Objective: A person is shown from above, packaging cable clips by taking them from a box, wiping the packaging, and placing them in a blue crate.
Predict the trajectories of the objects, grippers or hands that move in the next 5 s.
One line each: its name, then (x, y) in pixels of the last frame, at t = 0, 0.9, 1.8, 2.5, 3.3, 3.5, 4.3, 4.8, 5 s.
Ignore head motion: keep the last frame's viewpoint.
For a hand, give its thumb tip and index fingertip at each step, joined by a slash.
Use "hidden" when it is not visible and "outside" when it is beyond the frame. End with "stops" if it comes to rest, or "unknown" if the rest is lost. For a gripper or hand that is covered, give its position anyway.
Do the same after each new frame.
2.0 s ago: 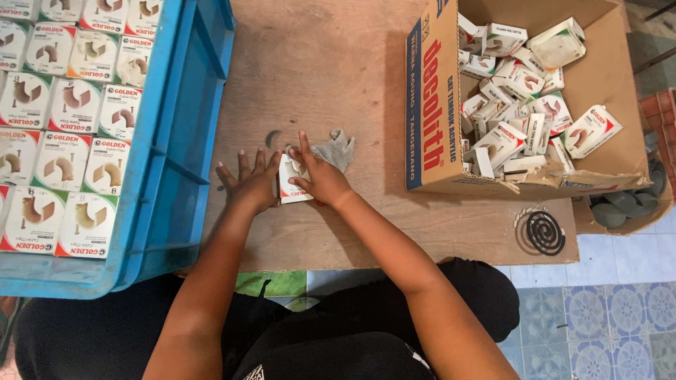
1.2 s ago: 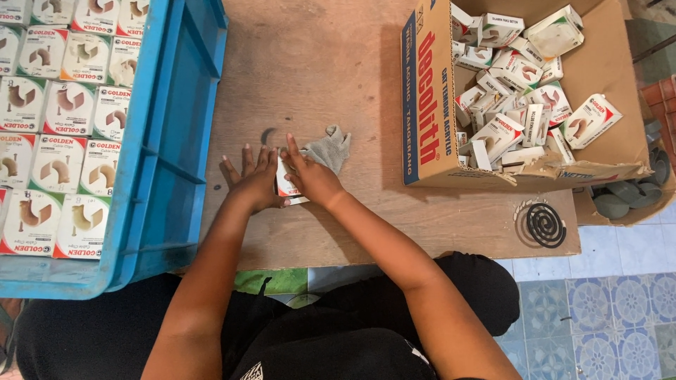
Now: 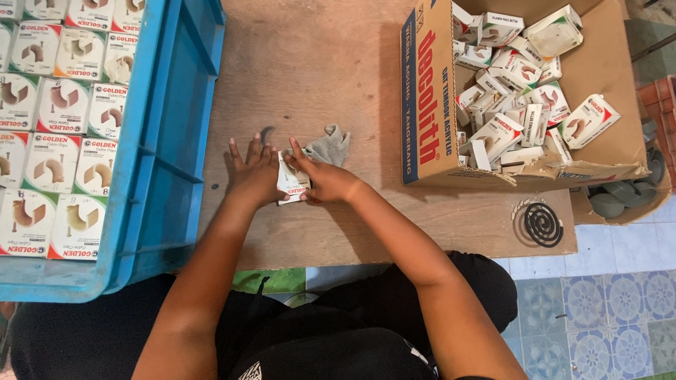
left hand: (286, 196)/(272, 150) (288, 200)/(275, 151) (286, 198)/(276, 150) (282, 201)/(274, 136) (280, 201)/(281, 139) (282, 199)/(281, 145) (284, 198)/(282, 141) (283, 200)/(278, 134) (282, 200)/(280, 133)
right hand: (301, 201)/(293, 139) (301, 197)/(291, 144) (297, 198)/(290, 152) (278, 190)/(286, 146) (292, 181)/(301, 135) (286, 209)/(290, 164) (286, 197)/(305, 148) (275, 208)/(277, 156) (283, 189)/(290, 141)

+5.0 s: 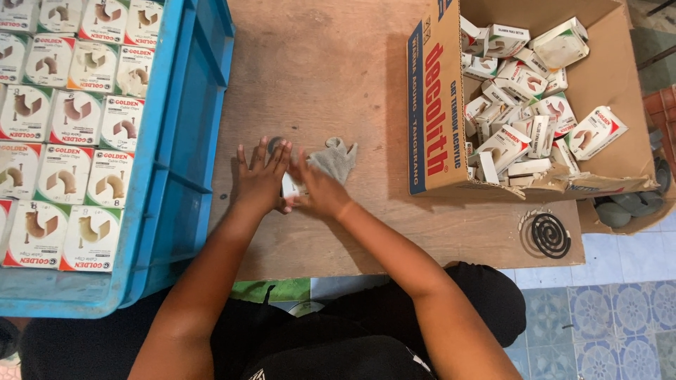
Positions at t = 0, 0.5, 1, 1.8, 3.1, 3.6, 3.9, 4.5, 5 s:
white Golden cable clip box: (295, 182) (299, 181) (301, 184) (301, 181) (224, 116) (71, 92) (92, 132) (116, 170) (119, 178)
left hand: (291, 210)/(290, 144) (291, 212)/(293, 155) (292, 212)/(294, 160) (292, 211)/(295, 157) (197, 178)/(187, 68) (42, 147)/(20, 53) (65, 172)/(54, 100) (86, 198)/(101, 145) (73, 189)/(94, 154)
right hand: (292, 199)/(299, 152) (304, 228)/(302, 184) (306, 214)/(300, 163) (309, 208)/(303, 157) (240, 170)/(222, 75) (79, 135)/(49, 48) (109, 169)/(92, 100) (115, 199)/(125, 152) (136, 194)/(137, 156)

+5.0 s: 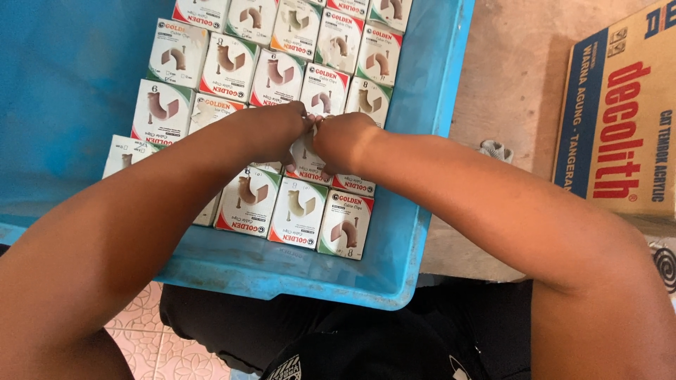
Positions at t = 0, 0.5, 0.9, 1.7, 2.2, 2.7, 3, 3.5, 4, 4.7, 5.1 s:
left hand: (289, 163)/(305, 129) (297, 163)/(307, 131) (301, 164)/(308, 122) (322, 165)/(302, 84) (514, 193)/(580, 95) (485, 217)/(491, 170) (499, 213)/(507, 166) outside outside (626, 187)/outside (644, 191)/outside
right hand: (326, 174)/(326, 133) (327, 171)/(341, 153) (315, 179)/(321, 124) (339, 169)/(320, 82) (544, 198)/(597, 116) (480, 221)/(492, 174) (494, 221)/(510, 170) outside outside (659, 221)/outside outside

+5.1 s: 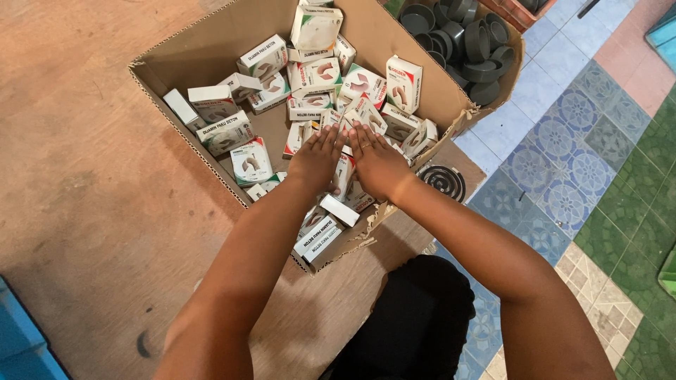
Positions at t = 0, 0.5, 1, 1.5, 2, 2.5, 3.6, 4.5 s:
white Golden cable clip box: (341, 173) (341, 173) (341, 173) (340, 168) (341, 170) (343, 170) (274, 192) outside
left hand: (335, 191)/(343, 134) (330, 198)/(342, 131) (344, 191)/(336, 138) (330, 187)/(338, 129) (331, 164)/(341, 138) (329, 174)/(338, 141) (276, 229)/(254, 133) outside/(175, 370)
right hand: (356, 180)/(353, 134) (357, 160)/(364, 126) (348, 197)/(338, 133) (345, 184)/(351, 127) (341, 198)/(346, 136) (349, 195)/(350, 139) (298, 224)/(262, 139) outside/(178, 354)

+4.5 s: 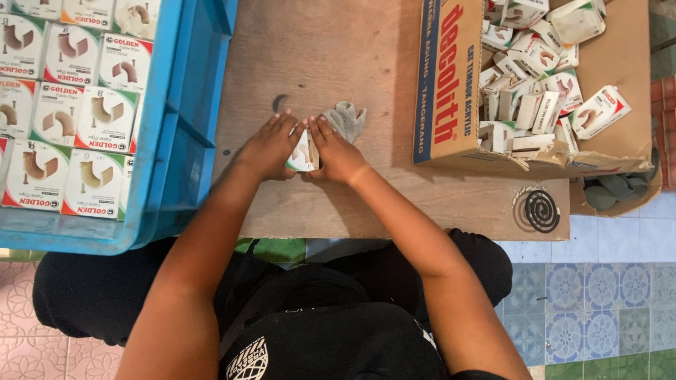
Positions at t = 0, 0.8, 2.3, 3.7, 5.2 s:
right hand: (310, 177)/(311, 119) (323, 140)/(315, 122) (303, 188)/(307, 147) (275, 171)/(288, 137) (303, 197)/(296, 164)

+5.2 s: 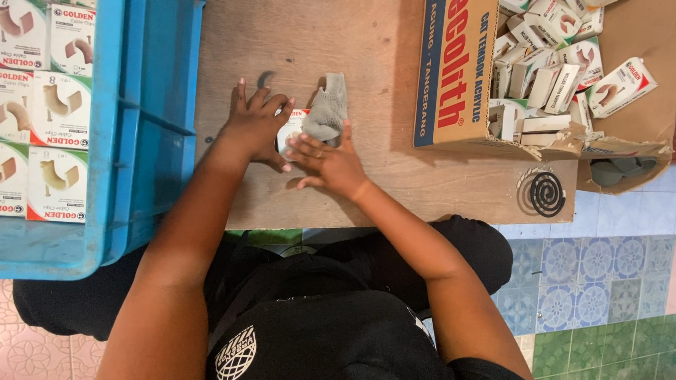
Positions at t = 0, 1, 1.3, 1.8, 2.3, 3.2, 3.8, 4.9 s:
left hand: (290, 173)/(293, 103) (283, 164)/(293, 91) (286, 168)/(294, 93) (290, 167)/(293, 92) (287, 170)/(294, 98) (282, 162)/(289, 87) (285, 163)/(289, 86) (286, 161)/(286, 97)
right hand: (294, 189)/(286, 153) (264, 159)/(276, 118) (270, 167)/(286, 120) (286, 198)/(291, 151) (293, 187)/(290, 149) (268, 166)/(275, 131) (272, 155)/(285, 115) (277, 152)/(290, 113)

